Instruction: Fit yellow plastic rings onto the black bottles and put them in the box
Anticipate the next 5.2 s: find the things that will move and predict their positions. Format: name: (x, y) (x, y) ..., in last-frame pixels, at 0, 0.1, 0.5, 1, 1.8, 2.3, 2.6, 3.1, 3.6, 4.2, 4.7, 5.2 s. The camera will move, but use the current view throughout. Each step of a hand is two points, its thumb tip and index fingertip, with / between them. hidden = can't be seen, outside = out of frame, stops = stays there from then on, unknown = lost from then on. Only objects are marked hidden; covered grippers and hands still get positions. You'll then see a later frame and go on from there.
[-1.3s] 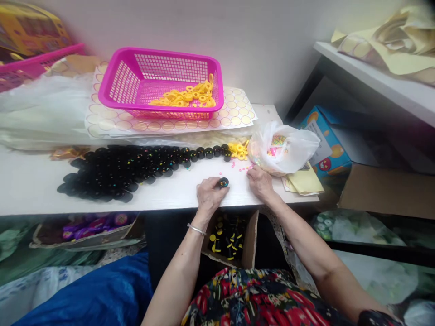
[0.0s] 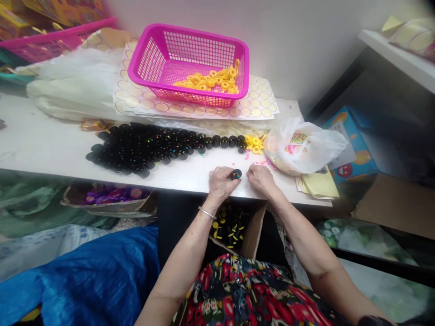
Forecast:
yellow plastic ring: hidden hidden hidden hidden hidden hidden hidden (256, 170) (261, 168) (264, 163) (235, 173) (235, 173)
left hand: (239, 180)/(236, 176) (239, 180)/(236, 176) (240, 180)/(237, 175) (239, 179)/(237, 176) (237, 179)/(236, 176) (237, 179)/(235, 175) (239, 181)/(235, 172) (249, 172)/(247, 169) (269, 172)/(265, 172) (257, 173)/(262, 171) (226, 170)/(229, 175) (235, 168)/(233, 176)
right hand: (249, 173)/(249, 175) (250, 172)/(250, 174) (253, 172)/(252, 174) (247, 171)/(244, 174) (237, 173)/(237, 178) (258, 153)/(254, 155) (259, 152)/(258, 154) (263, 172)/(263, 171) (269, 168)/(272, 165) (276, 165)/(278, 163) (241, 171)/(240, 171) (238, 169)/(239, 171)

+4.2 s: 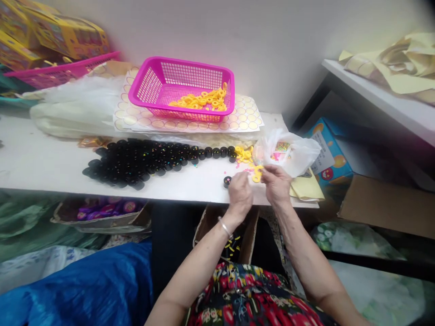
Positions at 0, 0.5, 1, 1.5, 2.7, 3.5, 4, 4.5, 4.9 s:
small black bottle: (227, 181) (227, 181) (226, 183) (227, 185) (238, 216) (245, 227) hidden hidden hidden
yellow plastic ring: (251, 169) (225, 180) (226, 181) (226, 183) (239, 208) (248, 222) hidden hidden hidden
left hand: (245, 179)/(250, 177) (217, 178)/(220, 183) (225, 176)/(224, 184) (228, 175)/(224, 185) (246, 222)/(245, 206) (254, 234)/(254, 229) (216, 187)/(217, 180) (221, 165)/(224, 161) (237, 158)/(231, 159)
right hand: (261, 171)/(263, 169) (231, 178)/(230, 178) (229, 177)/(229, 179) (228, 173)/(227, 180) (237, 197)/(234, 201) (250, 235)/(236, 219) (223, 242)/(226, 237) (247, 187)/(249, 189) (250, 177)/(255, 174)

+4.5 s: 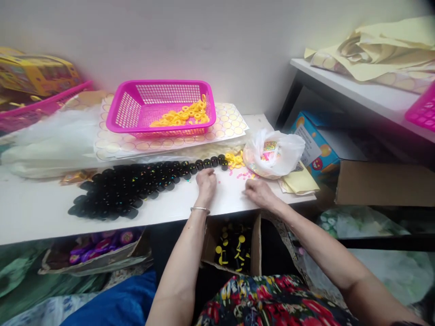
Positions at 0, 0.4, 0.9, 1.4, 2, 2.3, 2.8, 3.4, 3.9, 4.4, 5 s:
small black bottle: (224, 167) (223, 163) (210, 187) (215, 189) stops
yellow plastic ring: (252, 178) (252, 178) (252, 178) (252, 178) (252, 178) (252, 178) (252, 178) (252, 178) (250, 180) (247, 182) (216, 187)
left hand: (214, 176)/(217, 171) (229, 166)/(223, 168) (215, 190)/(211, 186) (219, 193)/(216, 189) (221, 194)/(217, 189) (221, 194)/(217, 189) (221, 194)/(218, 191) (219, 193)/(218, 191) (221, 194)/(218, 190) (216, 197)/(216, 186) (206, 190)/(208, 192)
right hand: (243, 194)/(246, 196) (245, 182)/(250, 179) (228, 181)/(227, 183) (226, 187)/(225, 191) (230, 186)/(229, 189) (233, 184)/(230, 188) (221, 185)/(220, 189) (217, 188)/(216, 193) (234, 182)/(236, 180) (243, 185)/(246, 181) (218, 192)/(216, 189)

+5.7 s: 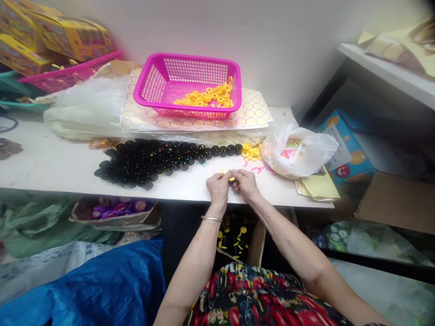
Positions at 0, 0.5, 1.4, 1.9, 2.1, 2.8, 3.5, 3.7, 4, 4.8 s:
small black bottle: (232, 182) (231, 182) (240, 195) (250, 213) (247, 216) (246, 223) hidden hidden hidden hidden
small black bottle: hidden hidden hidden hidden hidden hidden hidden (202, 156) (201, 155) (235, 178)
yellow plastic ring: (231, 178) (232, 178) (245, 194) (257, 215) (256, 221) (254, 227) hidden hidden hidden hidden
left hand: (232, 171)/(232, 177) (233, 171)/(228, 177) (251, 202)/(247, 191) (254, 222)/(259, 209) (255, 226)/(257, 218) (251, 232)/(256, 228) (209, 170)/(205, 167) (208, 158)/(202, 159) (206, 158)/(201, 157) (238, 183)/(237, 175)
right hand: (233, 171)/(231, 176) (232, 172)/(232, 175) (248, 180)/(246, 189) (253, 194)/(246, 204) (257, 215)/(246, 212) (253, 233)/(241, 216) (231, 241)/(230, 235) (233, 235)/(229, 233) (245, 220)/(244, 218) (261, 171)/(258, 173)

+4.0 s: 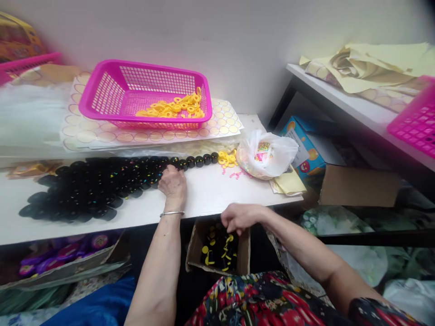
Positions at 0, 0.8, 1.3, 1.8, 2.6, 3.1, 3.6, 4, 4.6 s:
small black bottle: (175, 169) (215, 189) (216, 189) (216, 190) (216, 189) hidden hidden hidden (217, 189)
yellow plastic ring: hidden hidden hidden hidden hidden (231, 185) (232, 186) (232, 187) (233, 195)
yellow plastic ring: hidden hidden hidden hidden hidden (228, 183) (230, 185) (231, 190) (190, 192)
left hand: (182, 172)/(176, 172) (219, 193)/(217, 185) (221, 193)/(220, 189) (220, 194)/(221, 189) (222, 195)/(218, 186) (229, 195)/(226, 182) (233, 191)/(230, 188) (235, 191)/(231, 193) (190, 190)/(187, 192)
right hand: (230, 230)/(229, 229) (239, 178)/(237, 180) (222, 185)/(220, 188) (220, 187)/(218, 192) (231, 161)/(229, 162) (233, 179)/(237, 175) (234, 181)/(236, 181) (236, 186)/(235, 185) (235, 190)/(236, 195)

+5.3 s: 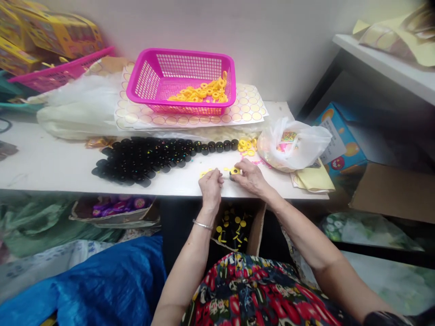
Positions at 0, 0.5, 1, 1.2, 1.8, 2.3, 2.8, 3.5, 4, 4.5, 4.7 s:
small black bottle: (232, 175) (233, 175) (233, 177) (234, 179) (233, 179) (237, 180) (235, 179) (244, 197) (247, 203) (233, 211) hidden
yellow plastic ring: (235, 170) (233, 171) (231, 172) (233, 174) (233, 175) (236, 177) (236, 176) (251, 197) (253, 203) (238, 212) hidden
left hand: (219, 169)/(221, 174) (231, 166)/(229, 174) (236, 168)/(232, 173) (236, 167)/(232, 173) (233, 167)/(231, 174) (235, 168)/(235, 175) (245, 183)/(241, 174) (256, 208)/(257, 193) (258, 215)/(259, 207) (233, 216)/(238, 203) (193, 180)/(192, 173)
right hand: (234, 176)/(235, 174) (233, 175)/(234, 176) (233, 172)/(233, 171) (234, 166)/(233, 172) (234, 168)/(235, 173) (234, 167)/(238, 173) (238, 170)/(242, 175) (258, 196)/(246, 195) (254, 211)/(242, 200) (237, 225)/(228, 211) (239, 231)/(231, 225)

